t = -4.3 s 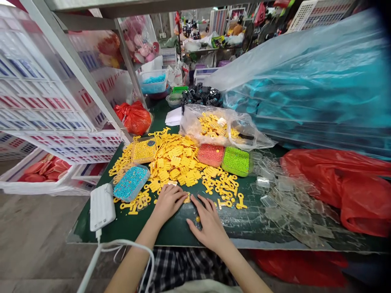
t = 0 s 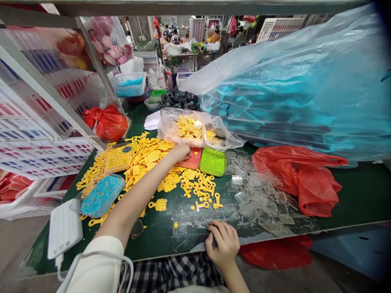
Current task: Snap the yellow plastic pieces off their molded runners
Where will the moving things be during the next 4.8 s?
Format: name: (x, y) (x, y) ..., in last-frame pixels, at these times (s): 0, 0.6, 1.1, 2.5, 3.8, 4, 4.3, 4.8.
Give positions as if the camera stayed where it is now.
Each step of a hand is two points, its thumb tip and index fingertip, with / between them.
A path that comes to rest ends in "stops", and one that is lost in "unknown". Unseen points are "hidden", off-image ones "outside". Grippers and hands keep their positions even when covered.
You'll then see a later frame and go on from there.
left hand: (189, 156)/(191, 157) (166, 200)/(166, 201) (163, 207)/(166, 206) (157, 201)/(160, 199) (157, 193)/(161, 187) (151, 200)/(157, 195) (149, 201)/(154, 197) (157, 205)/(161, 199)
right hand: (212, 232)/(207, 228) (198, 232)/(195, 226) (162, 228)/(162, 209) (168, 227)/(166, 210) (216, 170)/(217, 171) unknown

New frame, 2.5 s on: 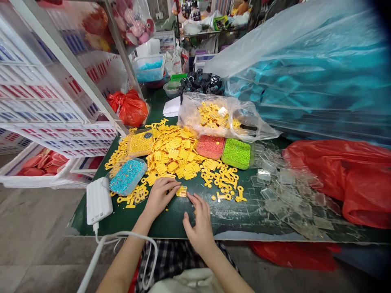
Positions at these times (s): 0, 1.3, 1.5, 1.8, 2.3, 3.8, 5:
left hand: (179, 188)/(181, 186) (179, 179)/(183, 174) (173, 185)/(178, 181) (170, 186)/(175, 183) (178, 191)/(181, 185) (179, 191)/(183, 187) (174, 192)/(175, 194)
right hand: (190, 213)/(188, 197) (239, 162)/(240, 163) unknown

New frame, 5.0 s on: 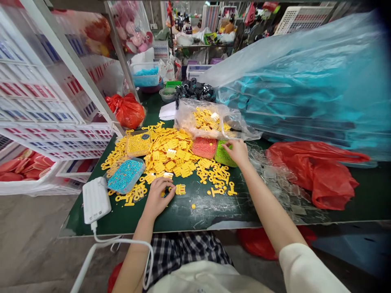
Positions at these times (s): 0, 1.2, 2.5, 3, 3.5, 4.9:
clear square plastic cover: hidden hidden (251, 174) (205, 194) (202, 191) (179, 191)
left hand: (173, 187)/(174, 189) (185, 195)/(186, 194) (176, 194)/(173, 192) (176, 193)/(173, 196) (183, 192)/(180, 194) (182, 196)/(182, 186)
right hand: (222, 145)/(224, 148) (258, 178)/(255, 176) (252, 173)/(250, 172) (211, 194)/(210, 193) (203, 192)/(202, 184) (184, 195)/(180, 186)

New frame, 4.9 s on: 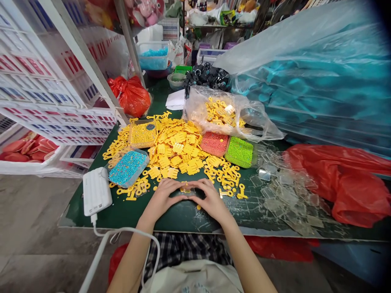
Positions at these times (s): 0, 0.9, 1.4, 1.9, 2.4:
left hand: (188, 196)/(188, 185) (184, 192)/(183, 183) (181, 187)/(180, 181) (185, 198)/(185, 184) (184, 192)/(185, 180)
right hand: (189, 195)/(187, 184) (188, 187)/(188, 174) (188, 190)/(193, 177) (189, 189)/(186, 178) (190, 192)/(188, 182)

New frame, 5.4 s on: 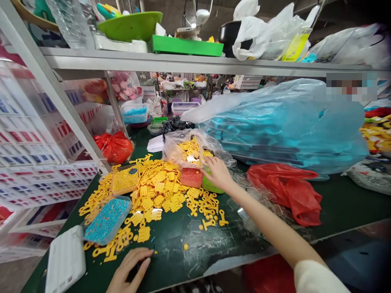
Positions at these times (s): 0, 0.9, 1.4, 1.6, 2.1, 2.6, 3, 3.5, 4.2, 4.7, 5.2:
yellow key-shaped plastic piece: hidden (190, 219) (157, 243) (146, 246) hidden hidden hidden hidden hidden hidden hidden
yellow square maze piece: hidden hidden (194, 197) (184, 214) (175, 231) (181, 234) (179, 225) (175, 220) (173, 220) (172, 222) (170, 221)
left hand: (148, 262)/(152, 257) (190, 220)/(193, 221) (149, 237)/(154, 239) (153, 234)/(158, 236) (170, 218)/(172, 226) (174, 223)/(177, 221) (171, 217)/(171, 219) (173, 211)/(173, 214) (173, 218)/(174, 215) (169, 217)/(172, 216) (114, 227)/(113, 225)
right hand: (202, 170)/(202, 158) (197, 204)/(197, 195) (196, 198)/(197, 191) (186, 214)/(186, 207) (176, 236)/(174, 231) (178, 233)/(182, 234) (182, 230)/(178, 223) (174, 221)/(177, 219) (177, 222)/(176, 215) (178, 224)/(176, 215) (173, 222)/(170, 217)

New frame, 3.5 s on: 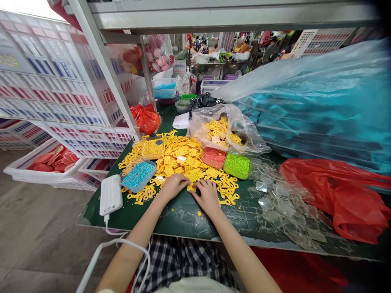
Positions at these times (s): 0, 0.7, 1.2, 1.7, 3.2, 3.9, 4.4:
left hand: (190, 181)/(190, 184) (189, 186)/(191, 185) (186, 185)/(189, 184) (142, 181)/(141, 180) (164, 182)/(165, 183) (194, 182)/(192, 184) (194, 184)/(194, 183)
right hand: (191, 189)/(193, 188) (193, 191)/(192, 185) (193, 192)/(192, 185) (189, 189)/(187, 185) (158, 149)/(159, 150) (196, 186)/(196, 186) (195, 187)/(194, 186)

